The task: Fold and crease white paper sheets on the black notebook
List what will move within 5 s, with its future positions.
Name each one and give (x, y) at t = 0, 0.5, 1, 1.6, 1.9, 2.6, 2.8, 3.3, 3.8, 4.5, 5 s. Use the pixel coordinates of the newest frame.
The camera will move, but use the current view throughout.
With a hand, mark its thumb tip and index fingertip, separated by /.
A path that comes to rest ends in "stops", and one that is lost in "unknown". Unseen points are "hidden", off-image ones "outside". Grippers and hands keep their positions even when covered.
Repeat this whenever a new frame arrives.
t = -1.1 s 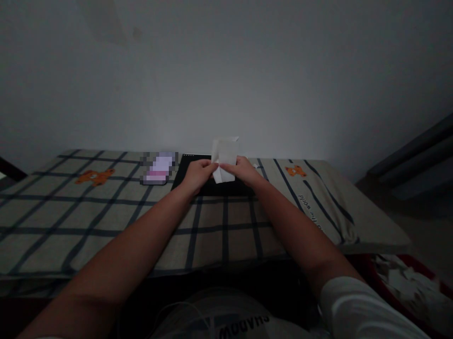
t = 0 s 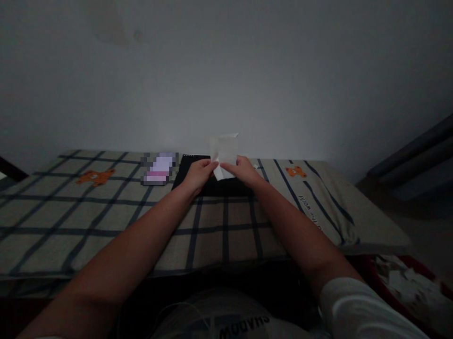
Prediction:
large white paper sheet: (223, 154) (225, 155) (224, 155) (222, 154) (223, 162) (221, 160) (220, 162) (217, 168) stops
small white paper strip: hidden hidden hidden (250, 145) (244, 147) (247, 149) (248, 149) (232, 155) (213, 157) (220, 157) (220, 161)
left hand: (219, 163)/(219, 166) (219, 164)/(217, 169) (219, 163)/(219, 168) (213, 160)/(212, 164) (209, 156)/(211, 164) (208, 163)/(202, 152) (206, 168)/(197, 150) (208, 167)/(205, 152) (211, 159)/(209, 161) (214, 161)/(215, 164) (217, 166)/(215, 167)
right hand: (221, 165)/(221, 164) (222, 165)/(221, 164) (220, 166)/(222, 164) (234, 153)/(234, 151) (232, 158)/(233, 156) (234, 159)/(235, 156) (239, 155)/(238, 155) (226, 161)/(226, 160) (222, 164)/(219, 162) (222, 162)/(224, 165) (224, 161)/(227, 154)

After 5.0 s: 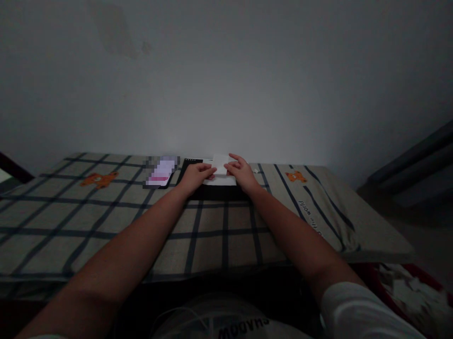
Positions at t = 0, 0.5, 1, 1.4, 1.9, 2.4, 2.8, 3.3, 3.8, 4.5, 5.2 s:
left hand: (217, 170)/(216, 171) (217, 171)/(216, 172) (217, 172)/(216, 173) (219, 172)/(217, 175) (213, 168)/(211, 171) (214, 168)/(212, 173) (215, 169)/(213, 172) (213, 165)/(213, 168) (216, 169)/(215, 171) (211, 166)/(215, 165) (213, 166)/(211, 157)
right hand: (224, 165)/(228, 158) (225, 165)/(225, 169) (225, 165)/(225, 171) (226, 164)/(225, 169) (224, 167)/(224, 170) (227, 166)/(226, 167) (228, 164)/(227, 165) (227, 164)/(228, 162) (229, 164)/(230, 163) (228, 166)/(227, 164) (225, 169)/(223, 165)

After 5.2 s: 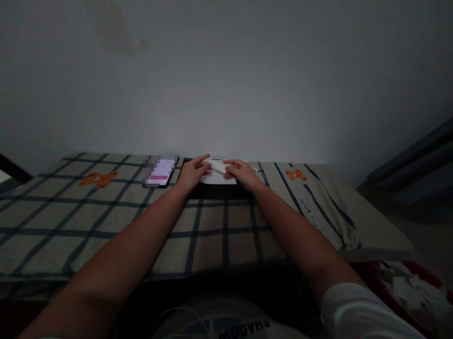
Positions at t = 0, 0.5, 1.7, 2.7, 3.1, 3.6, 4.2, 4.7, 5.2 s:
left hand: (213, 165)/(210, 156) (217, 171)/(217, 160) (217, 169)/(215, 174) (216, 167)/(215, 167) (215, 168)/(215, 169) (214, 164)/(217, 168) (217, 168)/(215, 166) (219, 171)/(217, 171) (219, 170)/(216, 170)
right hand: (225, 168)/(223, 163) (221, 171)/(220, 173) (220, 171)/(219, 167) (223, 167)/(222, 170) (225, 167)/(223, 165) (226, 167)/(222, 165) (224, 166)/(223, 169) stops

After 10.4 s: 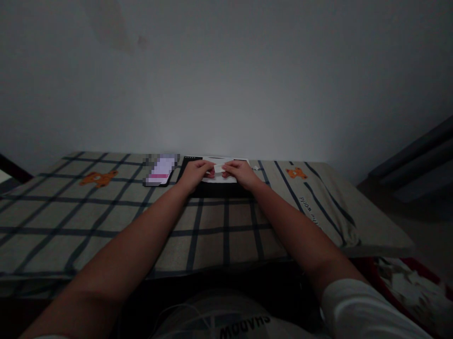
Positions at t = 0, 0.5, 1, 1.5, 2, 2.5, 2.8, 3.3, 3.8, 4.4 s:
small white paper strip: (219, 169) (219, 170) (221, 170) (221, 170) (218, 170) (221, 173) (219, 171) (218, 170) (221, 168) (232, 162)
left hand: (215, 165)/(215, 168) (217, 167)/(215, 172) (220, 168)/(219, 170) (219, 169)/(218, 173) (217, 167)/(217, 168) (219, 173)/(218, 174) (219, 169)/(217, 171) (217, 166)/(219, 167) (220, 169)/(220, 162) (219, 174)/(220, 165)
right hand: (222, 167)/(221, 169) (221, 168)/(221, 169) (221, 166)/(220, 168) (222, 166)/(222, 166) (220, 170)/(221, 170) (222, 169)/(219, 167) (223, 167)/(220, 165) (221, 171)/(218, 167) (224, 166)/(221, 165) (237, 159)/(235, 160)

